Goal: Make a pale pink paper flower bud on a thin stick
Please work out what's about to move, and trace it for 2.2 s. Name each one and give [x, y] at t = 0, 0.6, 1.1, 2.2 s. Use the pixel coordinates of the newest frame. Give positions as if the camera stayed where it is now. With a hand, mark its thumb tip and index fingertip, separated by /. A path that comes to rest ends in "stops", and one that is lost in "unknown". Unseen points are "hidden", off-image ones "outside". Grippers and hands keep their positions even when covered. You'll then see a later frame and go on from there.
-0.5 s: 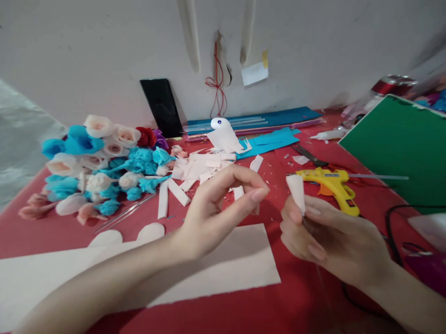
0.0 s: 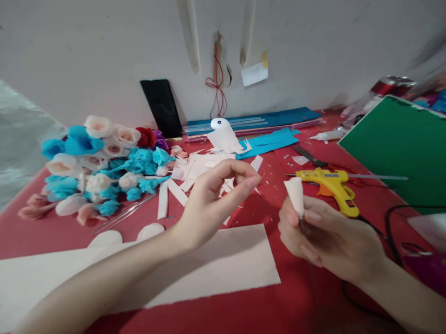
pale pink paper flower bud on a thin stick: [295, 196] [291, 189] [291, 191] [289, 180]
left hand: [257, 179]/[258, 183] [266, 185]/[277, 185] [279, 203]/[283, 205] [277, 203]/[275, 210]
right hand: [299, 209]/[295, 227] [290, 210]/[277, 205] [289, 212]/[283, 185] [284, 215]/[279, 193]

